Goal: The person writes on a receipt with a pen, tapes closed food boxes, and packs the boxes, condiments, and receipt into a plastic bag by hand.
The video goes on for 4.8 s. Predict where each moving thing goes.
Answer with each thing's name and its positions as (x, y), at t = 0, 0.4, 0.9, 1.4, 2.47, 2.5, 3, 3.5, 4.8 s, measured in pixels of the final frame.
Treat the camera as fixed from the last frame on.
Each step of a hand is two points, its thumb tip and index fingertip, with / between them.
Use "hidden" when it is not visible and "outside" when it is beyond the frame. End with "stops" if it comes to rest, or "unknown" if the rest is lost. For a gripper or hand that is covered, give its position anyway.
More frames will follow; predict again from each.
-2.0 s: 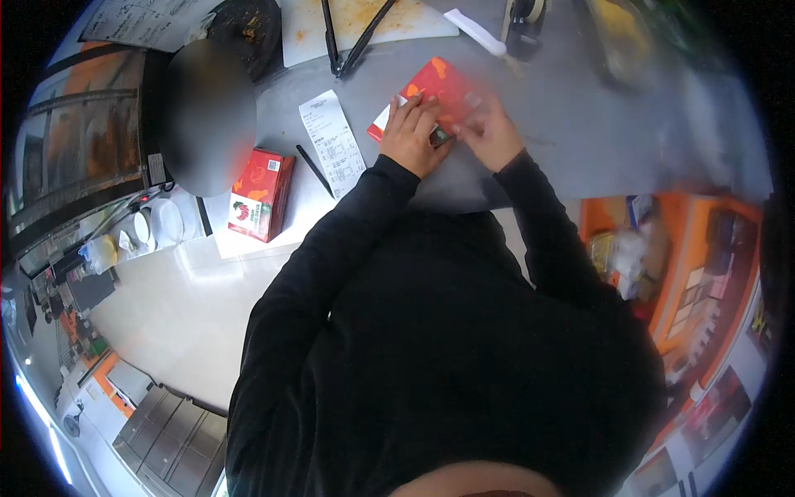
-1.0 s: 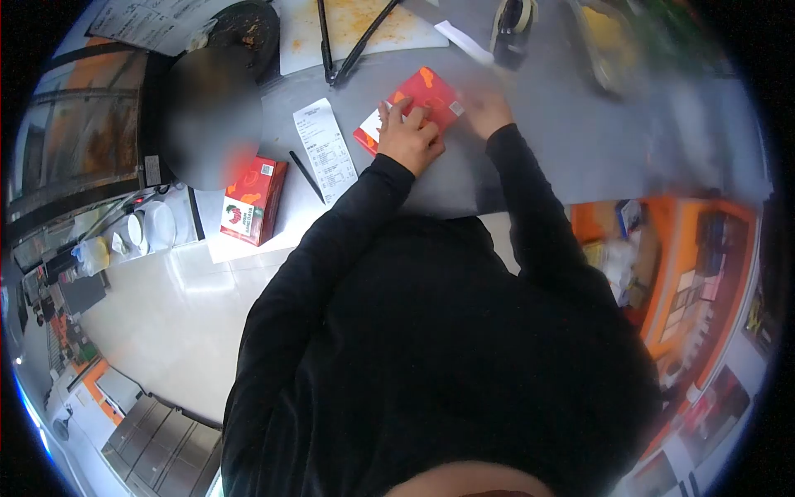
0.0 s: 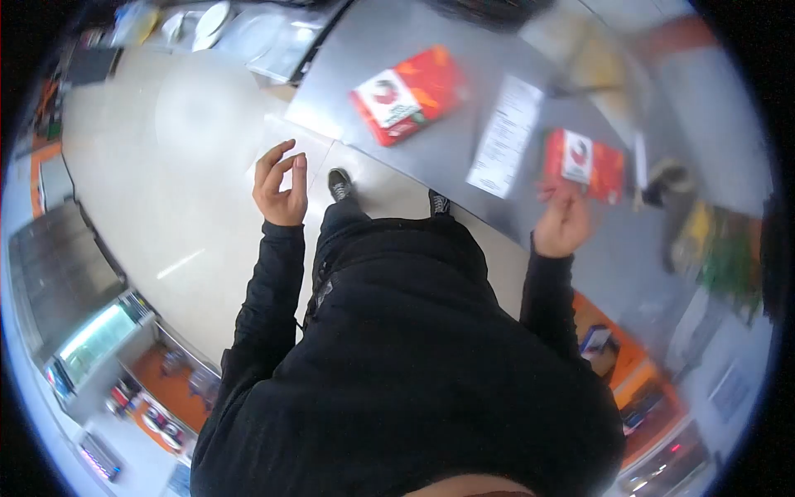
white condiment pouch: hidden hidden hidden hidden (309, 115) (308, 115) (332, 212) (464, 283) (647, 228)
white condiment pouch: hidden hidden hidden hidden (286, 104) (285, 102) (312, 218) (435, 280) hidden
open cardboard box: hidden (180, 119) (255, 91) (251, 107) (273, 99) (273, 99) (276, 98) hidden hidden
left hand: (302, 158)/(302, 155) (266, 217)/(259, 210) (248, 238)/(240, 238) (252, 230)/(244, 227) (253, 222)/(242, 216) (252, 222)/(241, 216) (278, 117)/(285, 113) (270, 184)/(276, 188) (682, 361)/(686, 353)
right hand: (555, 186)/(546, 186) (222, 183)/(225, 179) (267, 109)/(272, 92) (266, 116)/(273, 116) (289, 104)/(294, 105) (288, 103)/(293, 104) (326, 192)/(326, 190) (445, 301)/(450, 295) (703, 326)/(707, 322)

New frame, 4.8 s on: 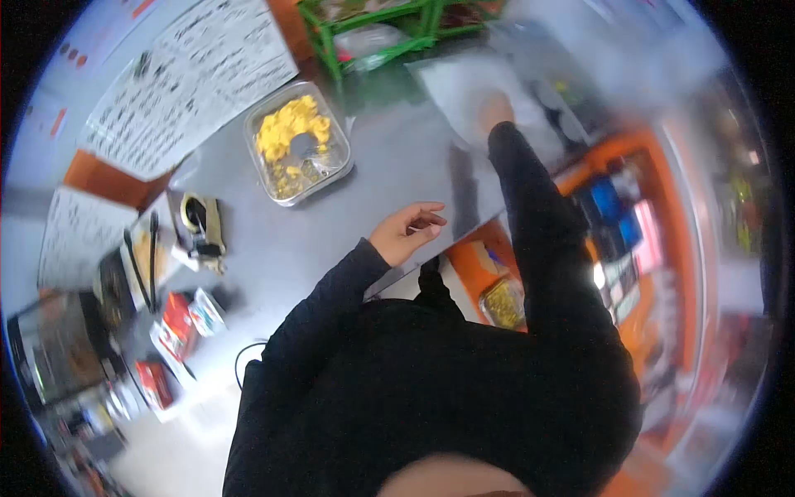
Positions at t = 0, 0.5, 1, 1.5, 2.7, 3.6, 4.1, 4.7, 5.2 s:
clear plastic bag: (472, 97) (479, 103) (538, 94) (525, 92) (445, 118) (440, 119) (427, 109) (411, 81) (391, 151)
left hand: (436, 230)/(440, 208) (472, 99)/(448, 73) (496, 104)/(488, 102) (544, 111)/(520, 91) (395, 136)/(404, 142) (396, 141)/(383, 155) (390, 105)/(379, 101) (346, 127)/(338, 97) (340, 135)/(328, 129)
right hand: (483, 104)/(480, 93) (495, 86)/(491, 80) (578, 63)/(585, 62) (521, 47)/(527, 51) (456, 69)/(464, 64) (479, 80)/(472, 79) (473, 103)/(474, 60) (519, 88)/(518, 68) (445, 122)/(441, 114)

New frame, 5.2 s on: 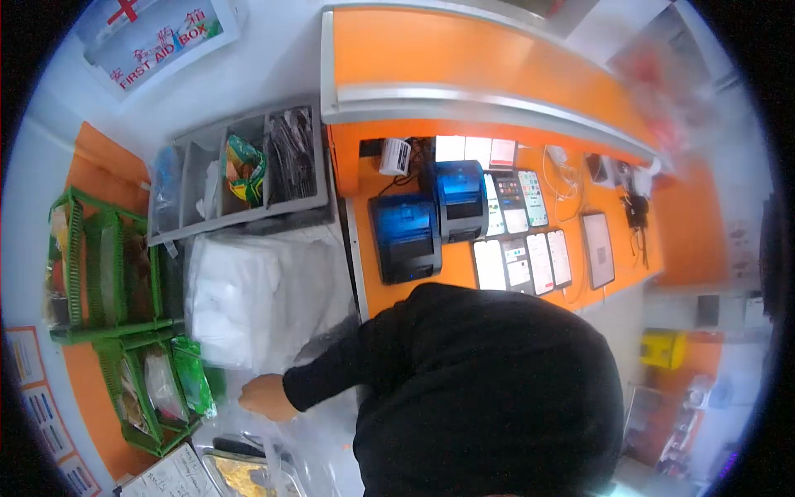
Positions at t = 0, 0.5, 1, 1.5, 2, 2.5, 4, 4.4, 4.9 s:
clear plastic bag: (286, 454) (298, 454) (302, 435) (319, 438) (315, 433) (322, 439) outside outside outside
left hand: (268, 486)/(259, 486) outside (323, 479)/(299, 493) (335, 481)/(315, 496) (332, 480)/(313, 495) (345, 479)/(319, 491) outside outside outside
right hand: (265, 409)/(256, 407) (284, 408)/(261, 409) (198, 243)/(193, 239) (197, 180)/(192, 177) (183, 176)/(179, 167) (149, 149)/(151, 150) outside outside outside

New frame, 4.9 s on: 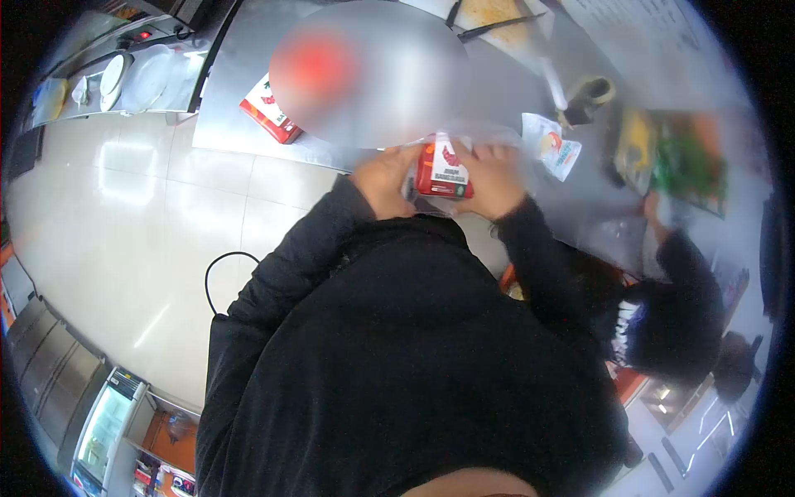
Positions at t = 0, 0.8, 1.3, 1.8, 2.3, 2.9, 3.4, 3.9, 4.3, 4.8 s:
red food box: (447, 168) hidden hidden hidden hidden hidden (477, 195) stops
red food box: (293, 89) (411, 155) (481, 175) (492, 169) (514, 172) stops
white paper receipt: (409, 88) (409, 88) (409, 88) (409, 88) (409, 88) (486, 198) (521, 177) (514, 174) (517, 167) (517, 167)
white condiment pouch: (553, 149) (553, 149) (553, 149) (553, 149) (553, 149) (553, 149) (551, 147) (602, 164) (448, 144) (395, 144)
white condiment pouch: hidden hidden hidden hidden hidden hidden hidden hidden (607, 169) (610, 145)
clear plastic bag: (453, 174) (468, 178) (477, 180) (506, 181) (502, 174) (546, 196) (509, 200) (509, 200) (502, 178) (514, 179)
left hand: (413, 202)/(433, 135) (408, 189)/(410, 135) (428, 213)/(445, 139) (460, 205)/(464, 143) (401, 75)/(379, 51) (525, 206)/(529, 186) (512, 185)/(538, 165) (449, 182)/(462, 171) (397, 148)/(389, 112) (423, 144)/(417, 115)
right hand: (457, 200)/(456, 149) (432, 211)/(409, 97) (501, 191)/(529, 156) (585, 194)/(575, 195) (591, 191)/(583, 180) (596, 196)/(595, 180) (553, 157)/(581, 155) (634, 207)/(655, 186) (487, 178)/(503, 158) (584, 137)/(581, 121)

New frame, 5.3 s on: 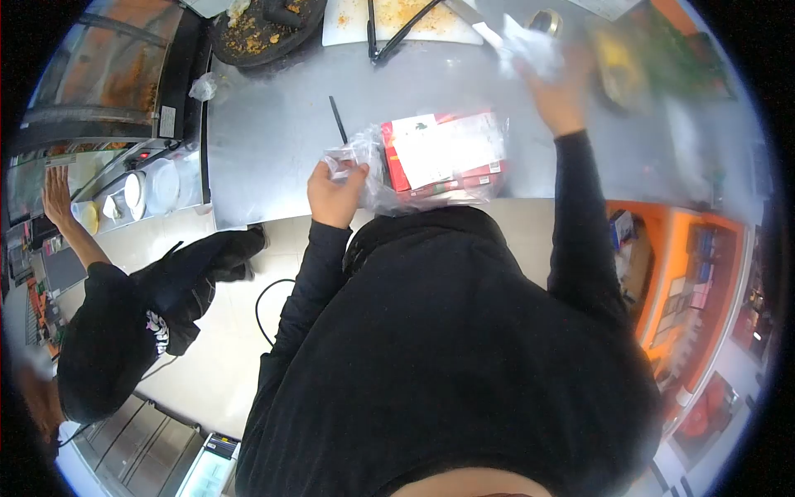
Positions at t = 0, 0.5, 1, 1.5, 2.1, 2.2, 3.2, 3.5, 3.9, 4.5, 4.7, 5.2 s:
white paper receipt: (450, 148) (450, 148) (450, 148) (450, 148) (453, 149) (452, 150) (483, 147) (483, 147) (483, 147) (483, 147) (463, 129) (452, 133)
white condiment pouch: (530, 50) (462, 101) (377, 178) hidden hidden hidden hidden hidden hidden hidden hidden hidden
clear plastic bag: (420, 162) (425, 150) (429, 151) (451, 157) (448, 157) (447, 157) (455, 158) (474, 159) (479, 161) (494, 152) (487, 150) (459, 161)
left hand: (364, 169)/(348, 164) (351, 169)/(342, 165) (372, 152)/(358, 142) (410, 161)/(393, 139) (410, 154)/(381, 136) (403, 153)/(375, 138) (399, 164)/(375, 158) (406, 152)/(384, 155) (405, 108)/(388, 137) (468, 108)/(438, 100) (478, 165)/(463, 148) (313, 169)/(355, 134)
right hand: (519, 62)/(552, 46) (370, 183)/(363, 158) (502, 143)/(505, 107) (522, 160)/(538, 133) (493, 145)/(517, 115) (483, 147)/(507, 116) (513, 119)/(534, 108) (559, 104)/(552, 82) (555, 84)/(544, 56) (551, 98)/(545, 61) (570, 106)/(557, 66) (567, 107)/(558, 64)

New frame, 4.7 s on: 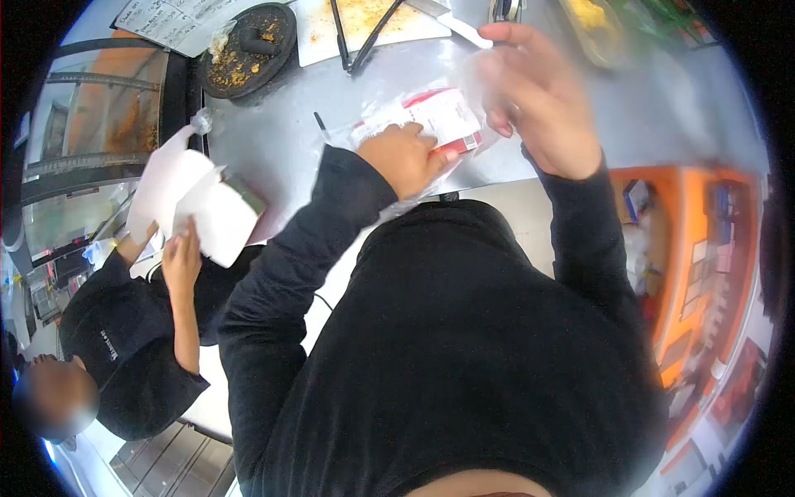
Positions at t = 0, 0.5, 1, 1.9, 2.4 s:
clear plastic bag: (429, 134) (403, 151) (389, 134) (471, 130) (478, 127)
left hand: (446, 152)/(433, 139) (284, 183)/(312, 146) (343, 157)/(314, 43) (433, 120)/(436, 103) (448, 128)/(446, 99)
right hand: (495, 68)/(479, 34) (490, 70)/(480, 31) (391, 145)/(382, 93) (412, 150)/(414, 105) (411, 145)/(414, 99)

